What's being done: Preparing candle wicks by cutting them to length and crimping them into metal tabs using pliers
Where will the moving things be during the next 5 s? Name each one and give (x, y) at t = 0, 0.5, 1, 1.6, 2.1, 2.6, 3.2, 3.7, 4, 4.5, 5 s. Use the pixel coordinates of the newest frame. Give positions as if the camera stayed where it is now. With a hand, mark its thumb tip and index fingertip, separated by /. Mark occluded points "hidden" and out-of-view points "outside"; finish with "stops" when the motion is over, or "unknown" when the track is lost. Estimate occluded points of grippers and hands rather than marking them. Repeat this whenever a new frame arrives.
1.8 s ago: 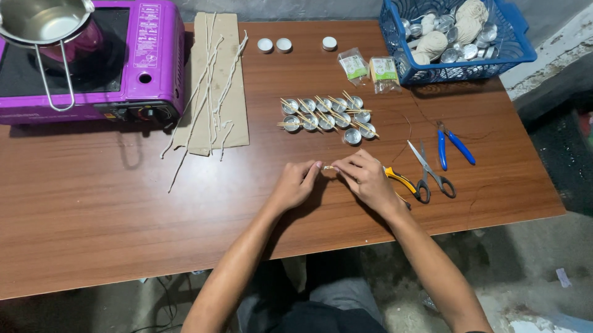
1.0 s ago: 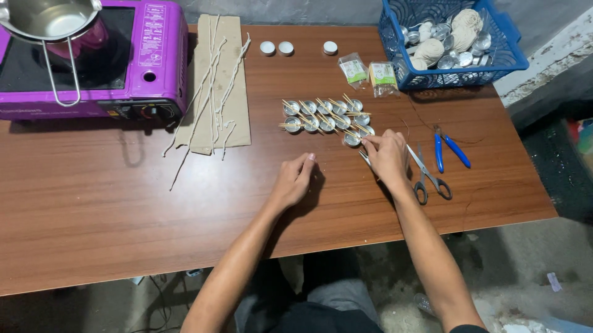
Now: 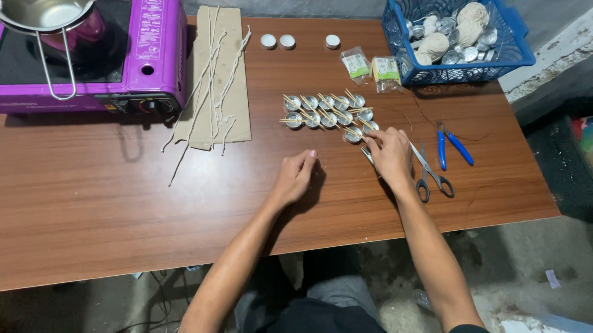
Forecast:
black-handled scissors: (426, 168) (426, 168) (426, 168) (426, 168) (426, 168) (426, 168) (426, 168) (426, 168) (426, 168) (426, 172) (432, 201)
short white wick string: (226, 134) (226, 134) (226, 134) (226, 134) (226, 134) (226, 134) (226, 134) (228, 129) (230, 131) (273, 139) (293, 150)
left hand: (313, 154)/(314, 171) (313, 155)/(312, 171) (315, 160)/(312, 176) (318, 165)/(314, 182) (313, 164)/(313, 182) (290, 153)/(299, 164) (247, 144)/(240, 147) (227, 143)/(225, 136) (224, 143)/(221, 136) (265, 146)/(267, 147) (286, 157)/(286, 161)
right hand: (368, 142)/(369, 135) (383, 170)/(393, 166) (378, 174)/(394, 174) (378, 177)/(393, 173) (380, 177)/(393, 173) (380, 178)/(395, 183) (385, 178)/(400, 186) (387, 179)/(399, 184) (434, 181)/(443, 182) (428, 194)/(446, 191) (447, 223)/(437, 210)

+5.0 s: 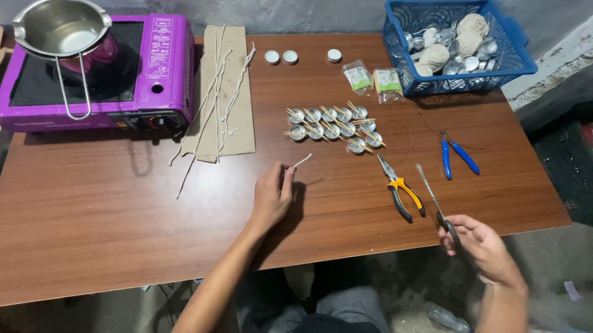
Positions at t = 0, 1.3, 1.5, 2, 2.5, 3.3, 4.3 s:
black-handled scissors: (439, 213) (328, 206) (328, 207) (333, 202) (333, 202) (346, 188) (439, 177)
short white wick string: (297, 165) (312, 177) (312, 178) (318, 180) (320, 178) (251, 149) (242, 152)
tiny white wick piece: hidden hidden hidden (329, 176) (331, 174) (342, 161) (342, 161)
left hand: (292, 171)/(292, 174) (308, 182)/(311, 185) (308, 181)/(311, 184) (319, 185)/(319, 188) (319, 182)/(318, 183) (251, 151)/(248, 152) (281, 159)/(279, 150)
right hand: (455, 235)/(445, 221) (327, 223)/(330, 228) (328, 222)/(330, 229) (335, 211)/(334, 231) (335, 212)/(336, 230) (368, 186)/(350, 219) (436, 196)/(461, 192)

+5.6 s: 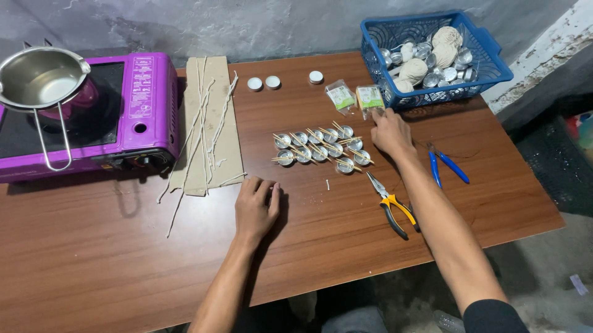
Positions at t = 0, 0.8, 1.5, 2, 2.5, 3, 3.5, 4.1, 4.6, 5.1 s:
pair of wooden toothpicks: hidden hidden hidden hidden hidden hidden (376, 118) (378, 117) (382, 119) (390, 120)
right hand: (377, 128)/(372, 113) (377, 131)/(371, 115) (379, 132)/(376, 121) (378, 132)/(375, 123) (378, 131)/(373, 122) (379, 125)/(376, 118) (377, 124)/(380, 126) (381, 124)/(386, 125) (390, 126)/(393, 125) (400, 123)/(401, 125)

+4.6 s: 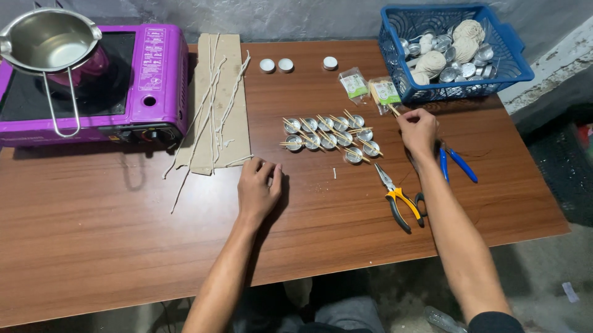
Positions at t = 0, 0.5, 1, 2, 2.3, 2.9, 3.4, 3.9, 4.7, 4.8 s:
pair of wooden toothpicks: (396, 112) (404, 113) (350, 163) (321, 182) (320, 182) (317, 188) (317, 189) (314, 189) (306, 175) (305, 174)
left hand: (279, 166)/(276, 172) (277, 165)/(274, 173) (295, 177)/(297, 167) (254, 163)/(257, 175) (263, 181)/(267, 181) (303, 196)/(304, 180) (306, 193)/(309, 189) (304, 191)/(308, 189) (297, 181)/(298, 177) (296, 179)/(297, 175)
right hand: (403, 119)/(406, 119) (413, 117)/(414, 119) (370, 166)/(369, 163) (335, 185)/(336, 180) (335, 185)/(335, 180) (330, 190)/(332, 187) (329, 191)/(330, 188) (326, 189)/(326, 184) (337, 173)/(344, 167) (329, 178)/(340, 172)

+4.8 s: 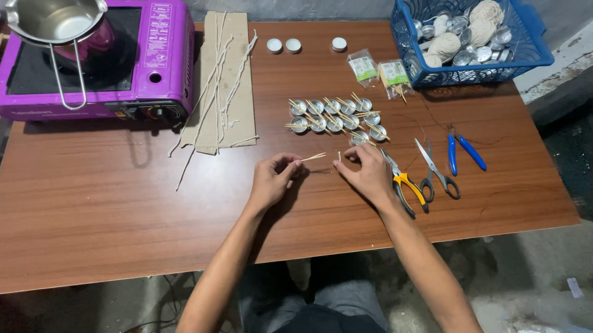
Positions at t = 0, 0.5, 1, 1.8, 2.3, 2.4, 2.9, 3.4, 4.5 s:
tiny white wick piece: (339, 156) (339, 158) (330, 164) (326, 165) (321, 167) stops
pair of wooden toothpicks: (310, 158) (314, 161) (318, 167) (319, 166) (319, 167) (319, 167) (316, 169) (316, 174) (322, 170)
left hand: (301, 163)/(303, 159) (306, 163)/(308, 164) (308, 168)/(310, 170) (308, 168)/(309, 169) (308, 169)/(309, 170) (308, 169)/(309, 170) (308, 170)/(309, 171) (308, 173)/(310, 175) (315, 176)/(318, 172)
right hand: (335, 163)/(346, 157) (339, 157)/(338, 157) (333, 163)/(333, 163) (323, 166)/(323, 166) (322, 170)/(320, 163) (321, 174)/(320, 160) (321, 171)/(318, 165) (321, 175)/(318, 173) (324, 173)/(319, 160)

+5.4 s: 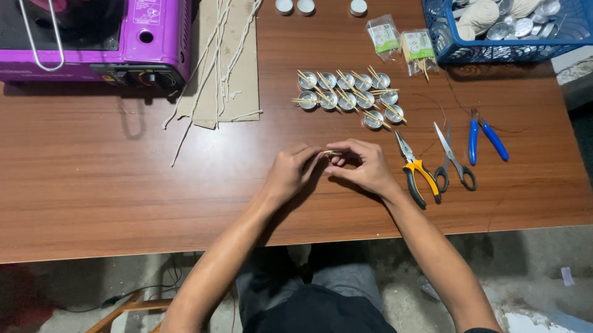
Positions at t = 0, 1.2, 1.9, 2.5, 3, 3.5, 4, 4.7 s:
tiny white wick piece: (329, 156) (342, 153) (323, 153) (322, 155) (324, 155) (324, 156) stops
right hand: (327, 171)/(328, 147) (343, 155)/(343, 153) (330, 155)/(330, 153) (328, 161)/(345, 136) (322, 162)/(327, 144) (324, 161)/(323, 152) (321, 166)/(322, 153) (328, 160)/(325, 156)

